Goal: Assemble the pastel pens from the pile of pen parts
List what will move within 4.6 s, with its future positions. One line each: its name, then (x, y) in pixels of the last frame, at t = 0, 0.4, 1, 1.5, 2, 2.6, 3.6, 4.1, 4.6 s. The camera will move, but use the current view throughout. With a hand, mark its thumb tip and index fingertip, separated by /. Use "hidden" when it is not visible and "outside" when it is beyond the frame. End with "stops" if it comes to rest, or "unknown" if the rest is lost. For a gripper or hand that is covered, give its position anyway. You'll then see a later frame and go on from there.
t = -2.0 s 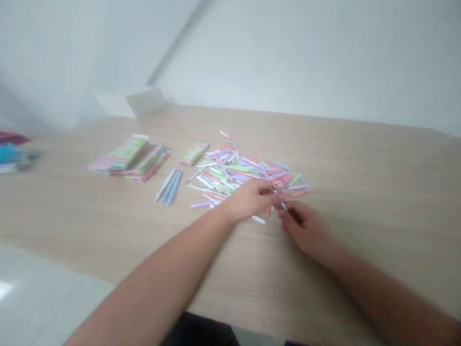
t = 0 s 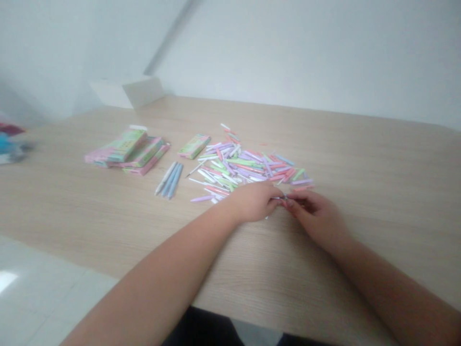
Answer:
thin white pen refill: (281, 198) (283, 198) (284, 192) (297, 181) (293, 186) (294, 196) (308, 179) (313, 178) (313, 178)
white pen barrel: (266, 218) (266, 218) (266, 218) (266, 212) (267, 184) (280, 196) (279, 182) (285, 181) (286, 181)
left hand: (281, 201)/(280, 205) (276, 203)/(279, 206) (286, 200)/(287, 179) (267, 215)/(266, 213) (271, 186)/(269, 188) (282, 195)/(278, 203) (287, 177)/(294, 203) (294, 186)/(307, 196) unknown
right hand: (286, 201)/(283, 199) (286, 201)/(283, 198) (300, 193)/(295, 193) (314, 183)/(313, 186) (313, 188)/(312, 189) (304, 196)/(301, 193) (267, 184)/(268, 185) (263, 177)/(261, 177) (293, 192)/(288, 187)

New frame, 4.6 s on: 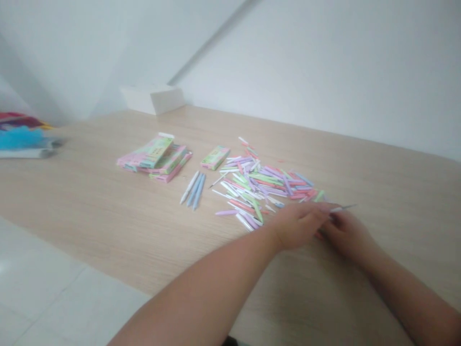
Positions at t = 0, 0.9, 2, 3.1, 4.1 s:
thin white pen refill: (347, 205) (348, 207) (344, 197) (323, 213) (319, 216)
white pen barrel: (334, 209) (335, 210) (330, 202) (309, 211) (306, 213)
right hand: (316, 215)/(310, 209) (282, 198)/(278, 188) (255, 196)/(254, 193) (354, 225)/(353, 223) (347, 228)/(345, 223)

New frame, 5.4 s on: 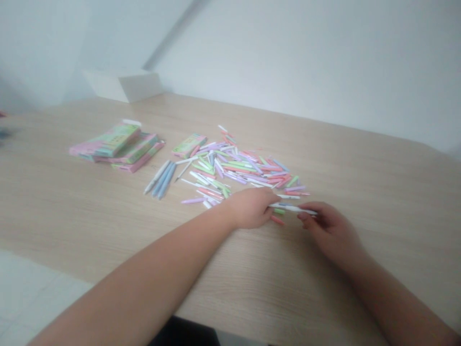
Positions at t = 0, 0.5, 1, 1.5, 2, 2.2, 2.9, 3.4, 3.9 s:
thin white pen refill: (285, 207) (284, 205) (286, 205) (289, 206) (291, 206) (295, 206) (294, 197) (294, 204) (294, 206)
white tapered pen tip section: (302, 210) (304, 209) (300, 214) (294, 215) (309, 209) (319, 209) (330, 201) (307, 217) (302, 215)
left hand: (275, 209)/(277, 209) (277, 209)/(276, 207) (278, 212)/(278, 209) (282, 216)/(280, 212) (280, 207)/(277, 211) (278, 204)/(274, 211) (273, 198)/(271, 205) (276, 202)/(272, 208) (277, 204)/(272, 210)
right hand: (300, 213)/(299, 209) (302, 213)/(300, 208) (298, 215)/(295, 215) (298, 214)/(297, 224) (305, 209)/(306, 210) (310, 208)/(313, 209) (332, 200)/(332, 201) (311, 210)/(305, 202) (308, 212)/(301, 212)

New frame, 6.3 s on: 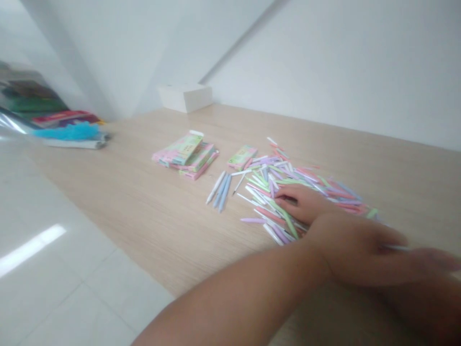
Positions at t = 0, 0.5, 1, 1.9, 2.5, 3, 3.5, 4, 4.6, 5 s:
thin white pen refill: hidden hidden (439, 253) (386, 255) (382, 255) (376, 257) hidden hidden hidden hidden
white pen barrel: hidden hidden (390, 244) (361, 245) (359, 246) (359, 250) (363, 257) (367, 259) (370, 266) (370, 265)
white tapered pen tip section: hidden hidden (299, 187) (427, 274) (418, 273) (409, 273) (399, 274) (394, 274) (387, 275) (392, 278)
right hand: (279, 200)/(275, 200) (276, 206)/(269, 204) (300, 192)/(296, 188) (428, 280)/(421, 271) (421, 280)/(411, 269) (413, 279)/(400, 266) (401, 280)/(388, 266) (393, 278)/(377, 261) (389, 279)/(373, 277) (394, 283)/(381, 276)

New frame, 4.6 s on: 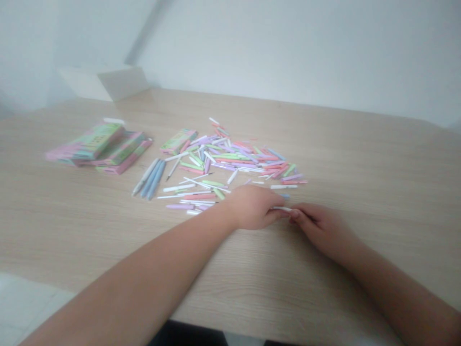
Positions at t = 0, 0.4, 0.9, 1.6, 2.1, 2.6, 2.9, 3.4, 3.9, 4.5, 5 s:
white pen barrel: (279, 208) (279, 207) (283, 208) (278, 208) (277, 208) (280, 208) (279, 210) (281, 211) (286, 208) (279, 212) (270, 224)
white tapered pen tip section: (292, 210) (295, 211) (296, 213) (294, 211) (292, 212) (294, 210) (290, 212) (292, 213) (298, 208) (291, 216) (286, 223)
left hand: (286, 214)/(275, 212) (287, 214)/(274, 211) (287, 212)/(273, 212) (286, 215)/(280, 204) (284, 216)/(281, 203) (282, 213)/(279, 212) (285, 216)/(282, 210) (284, 216)/(283, 209) (275, 214)/(278, 204) (281, 191)/(285, 200) (282, 182)/(288, 198)
right hand: (291, 213)/(286, 216) (295, 214)/(290, 213) (293, 216)/(289, 212) (293, 214)/(287, 211) (289, 214)/(284, 213) (291, 216)/(286, 208) (288, 213)/(290, 222) (291, 217)/(288, 217) (297, 204)/(303, 222) (290, 209)/(286, 214) (280, 229)/(271, 223)

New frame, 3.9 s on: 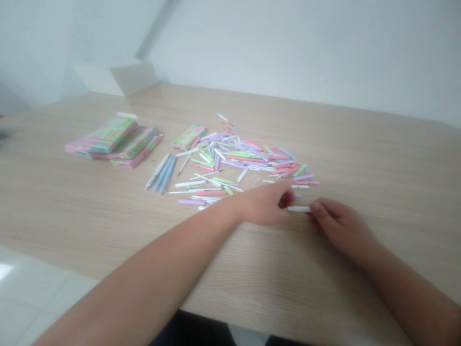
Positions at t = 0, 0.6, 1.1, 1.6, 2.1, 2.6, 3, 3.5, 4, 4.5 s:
white pen barrel: (297, 209) (290, 212) (280, 224) (257, 229) (281, 215) (293, 204) (293, 202) (287, 203) (283, 201) (280, 191)
white tapered pen tip section: (310, 209) (302, 217) (296, 224) (272, 230) (291, 222) (313, 214) (322, 209) (315, 211) (312, 213) (310, 197)
left hand: (286, 214)/(290, 204) (294, 191)/(297, 201) (297, 182)/(300, 198) (278, 162)/(293, 180) (292, 190)/(288, 196) (284, 203)/(287, 206) (285, 200)/(286, 204) (301, 210)/(280, 207) (302, 205)/(276, 208) (299, 192)/(273, 202)
right hand: (309, 204)/(314, 223) (302, 210)/(297, 214) (291, 229)/(281, 222) (273, 235)/(262, 228) (293, 224)/(281, 213) (309, 215)/(309, 206) (307, 206)/(312, 202) (302, 210)/(300, 199) (299, 212)/(299, 187) (311, 272)/(298, 240)

